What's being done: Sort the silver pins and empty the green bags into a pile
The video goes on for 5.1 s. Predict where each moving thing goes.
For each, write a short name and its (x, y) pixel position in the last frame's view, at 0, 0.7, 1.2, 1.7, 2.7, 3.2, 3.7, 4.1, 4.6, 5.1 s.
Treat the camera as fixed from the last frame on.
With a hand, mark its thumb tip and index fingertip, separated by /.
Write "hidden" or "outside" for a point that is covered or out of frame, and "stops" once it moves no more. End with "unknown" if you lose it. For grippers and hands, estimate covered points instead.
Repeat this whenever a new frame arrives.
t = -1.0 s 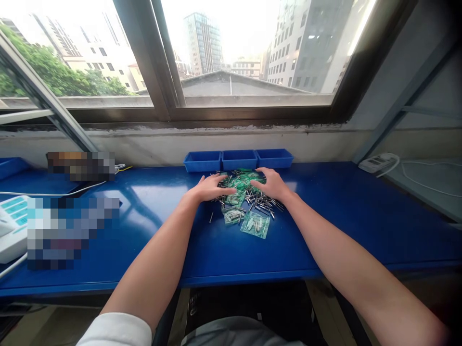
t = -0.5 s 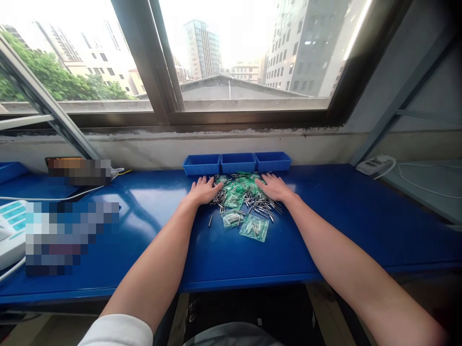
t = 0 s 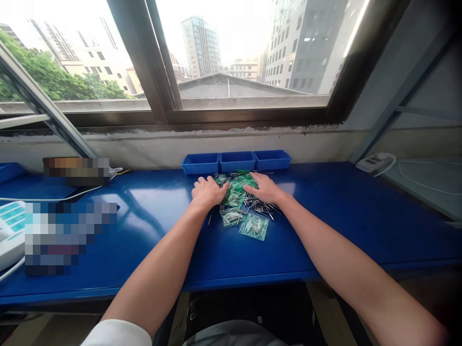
handful of green bags: hidden hidden hidden hidden hidden (241, 181) (228, 163) (219, 181) (217, 199) hidden
handful of green bags: hidden hidden hidden hidden hidden (248, 182) (254, 171) (252, 177) (255, 182) hidden
left hand: (227, 181)/(209, 181) (222, 171)/(219, 178) (253, 166)/(247, 173) (235, 169)/(238, 166) (237, 208)/(231, 176) (242, 191)/(240, 175) (229, 172)/(229, 161) (220, 181)/(220, 176) (231, 183)/(223, 177) (213, 187)/(204, 179)

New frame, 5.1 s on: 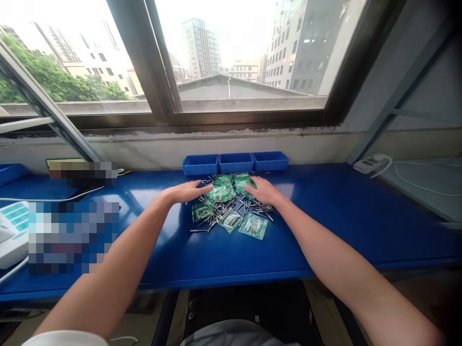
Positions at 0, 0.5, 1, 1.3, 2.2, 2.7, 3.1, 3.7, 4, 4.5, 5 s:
left hand: (212, 188)/(203, 181) (208, 244)/(208, 194) (235, 230)/(232, 188) (224, 204)/(218, 178) (225, 178)/(220, 178) (215, 174)/(218, 172) (225, 179)/(223, 175) (230, 182)/(229, 179) (226, 174)/(227, 177) (223, 175)/(223, 172) (236, 179)/(239, 169)
right hand: (244, 186)/(249, 179) (245, 218)/(246, 178) (242, 217)/(244, 182) (262, 185)/(265, 170) (248, 182)/(253, 174) (251, 179)/(252, 170) (248, 179)/(249, 173) (246, 184)/(248, 179) (249, 181)/(251, 172) (247, 181)/(245, 175) (244, 175)/(242, 173)

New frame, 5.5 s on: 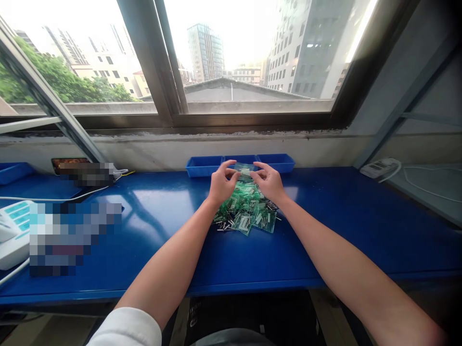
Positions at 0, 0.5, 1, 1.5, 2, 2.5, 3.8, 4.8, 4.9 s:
small green bag of pins: (244, 172) (206, 161) stops
small green bag of pins: hidden hidden hidden hidden (250, 177) (248, 177) (203, 162) hidden hidden
left hand: (239, 172)/(236, 163) (204, 161)/(200, 159) (215, 169)/(216, 167) (233, 184)/(232, 183) (240, 179)/(239, 175) (240, 184)/(243, 173) (212, 168)/(207, 159) (237, 175)/(233, 176) (240, 176)/(236, 175)
right hand: (251, 173)/(252, 164) (253, 177)/(252, 171) (251, 181)/(250, 179) (249, 186)/(246, 182) (252, 177)/(256, 174) (254, 179)/(256, 180) (253, 179)/(253, 175) (249, 180)/(250, 174) (247, 182)/(248, 173)

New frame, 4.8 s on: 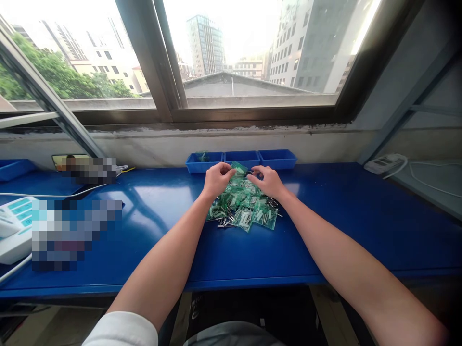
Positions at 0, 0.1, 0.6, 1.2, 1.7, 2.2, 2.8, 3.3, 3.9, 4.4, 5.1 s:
small green bag of pins: (239, 170) (242, 170) (246, 173) (246, 171) (206, 153) hidden hidden hidden hidden hidden hidden
small green bag of pins: hidden hidden hidden hidden hidden hidden (244, 185) (243, 178) (246, 173) (247, 172) (218, 166)
left hand: (237, 171)/(233, 172) (240, 173)/(237, 172) (241, 176)/(243, 177) (241, 172)/(241, 171) (211, 159)/(203, 149) (227, 174)/(226, 172) (240, 187)/(235, 187) (241, 173)/(240, 175) (247, 177)/(245, 168) (245, 173)/(244, 171) (215, 163)/(213, 163)
right hand: (249, 177)/(250, 170) (248, 178)/(248, 169) (258, 175)/(248, 171) (249, 172)/(252, 161) (252, 174)/(253, 163) (256, 176)/(253, 175) (253, 176)/(253, 180) (245, 178)/(247, 180) (249, 173)/(247, 171) (249, 172)/(248, 173) (251, 173)/(251, 178)

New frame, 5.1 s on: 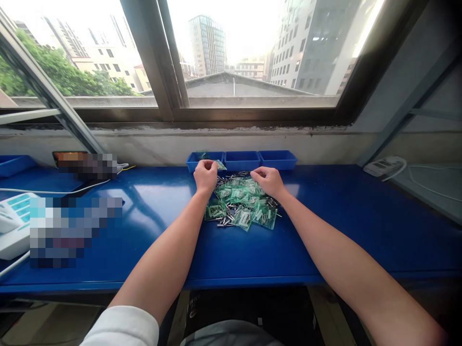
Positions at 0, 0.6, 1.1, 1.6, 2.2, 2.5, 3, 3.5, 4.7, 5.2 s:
small green bag of pins: (219, 165) (206, 157) hidden hidden hidden hidden hidden hidden hidden hidden
small green bag of pins: hidden hidden (242, 184) (243, 183) (242, 182) (245, 176) (245, 172) (233, 173) (203, 158) (203, 158)
left hand: (216, 163)/(214, 163) (223, 168)/(217, 154) (241, 187)/(241, 182) (243, 190)/(240, 188) (242, 175)/(241, 175) (242, 177)/(241, 174) (241, 174)/(242, 168) (226, 168)/(229, 167) (234, 183)/(238, 181) (245, 183)/(243, 175)
right hand: (252, 173)/(252, 178) (252, 176)/(250, 179) (243, 189)/(245, 184) (246, 185)/(247, 184) (245, 181)/(248, 184) (250, 173)/(248, 172) (251, 170)/(252, 176) (254, 168)/(255, 179) (247, 187)/(250, 182) (247, 183)/(252, 177)

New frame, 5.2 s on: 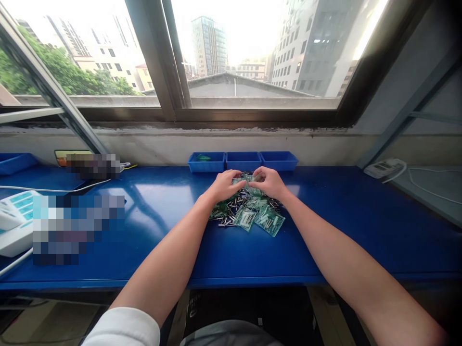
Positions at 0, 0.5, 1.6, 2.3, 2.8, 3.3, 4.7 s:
small green bag of pins: (245, 180) (247, 178) (208, 150) (203, 158) stops
small green bag of pins: hidden hidden hidden (246, 182) (247, 183) (251, 178) (237, 166)
left hand: (245, 183)/(244, 175) (242, 177)/(243, 177) (221, 164)/(212, 149) (236, 180)/(239, 177) (242, 187)/(245, 182) (245, 184)/(244, 176) (235, 169)/(233, 164)
right hand: (248, 184)/(253, 178) (251, 180)/(255, 179) (251, 175)/(253, 173) (256, 179)/(253, 177) (253, 183)/(250, 175) (257, 174)/(259, 168) (253, 175)/(253, 176)

